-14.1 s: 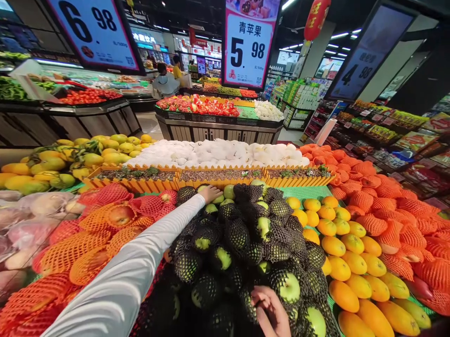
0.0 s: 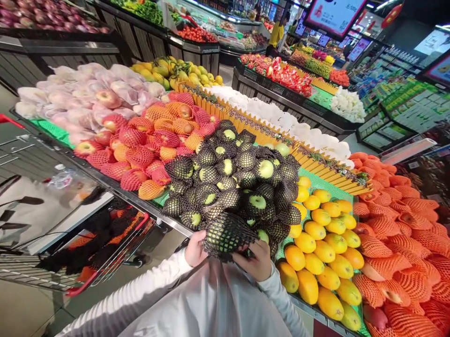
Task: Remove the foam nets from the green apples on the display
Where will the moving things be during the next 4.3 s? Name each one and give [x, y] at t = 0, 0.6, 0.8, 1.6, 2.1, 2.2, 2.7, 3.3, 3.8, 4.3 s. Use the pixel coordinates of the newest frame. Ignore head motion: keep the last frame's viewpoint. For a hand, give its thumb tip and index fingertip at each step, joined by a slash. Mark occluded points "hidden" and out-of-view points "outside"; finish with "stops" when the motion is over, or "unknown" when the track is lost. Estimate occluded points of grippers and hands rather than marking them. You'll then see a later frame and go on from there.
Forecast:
green apple: [225, 236] [227, 213] [234, 202] [243, 122] [260, 136] [261, 137] hidden hidden [259, 140] [259, 140]
black foam net: [229, 237] [228, 213] [232, 202] [242, 125] [256, 137] [258, 137] hidden hidden [257, 143] [257, 143]
green apple: [283, 150] [283, 150] [283, 150] [283, 150] [283, 150] [283, 150] [283, 150] [284, 130] [235, 183] [236, 183]
black foam net: hidden hidden hidden hidden hidden hidden hidden hidden [293, 151] [243, 220]
left hand: [204, 230]/[217, 235] [216, 199]/[226, 206] [225, 189]/[240, 201] [233, 126]/[238, 130] [256, 149]/[261, 134] [258, 149]/[261, 136] [272, 146]/[275, 135] [288, 136]/[279, 123] [238, 193]/[236, 172] [247, 202]/[248, 200]
right hand: [232, 251]/[236, 250] [239, 233]/[234, 233] [238, 230]/[241, 224] [260, 207]/[260, 200] [247, 205]/[252, 191] [248, 203]/[252, 191] [249, 203]/[253, 191] [289, 179]/[286, 170] [293, 160]/[297, 146] [250, 212]/[245, 205]

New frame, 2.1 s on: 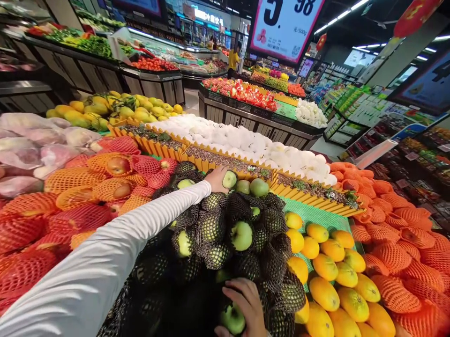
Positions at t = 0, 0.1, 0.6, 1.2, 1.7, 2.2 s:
green apple: [259, 187] [259, 187] [259, 187] [255, 172] [194, 285] outside
black foam net: hidden hidden hidden hidden [272, 206] outside
left hand: [227, 191]/[230, 171] [230, 191]/[231, 172] [246, 185]/[247, 169] [261, 182]/[246, 163] [201, 302]/[193, 262] outside
right hand: [216, 336]/[223, 293] [218, 333]/[223, 292] [218, 333]/[224, 296] [274, 276]/[268, 256] [274, 219]/[275, 198] outside

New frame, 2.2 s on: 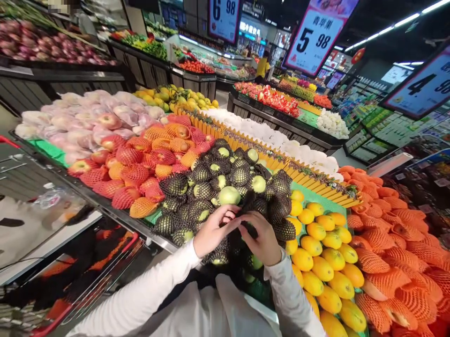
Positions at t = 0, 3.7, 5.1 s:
green apple: [229, 197] hidden [205, 233]
black foam net: [236, 234] hidden [209, 235]

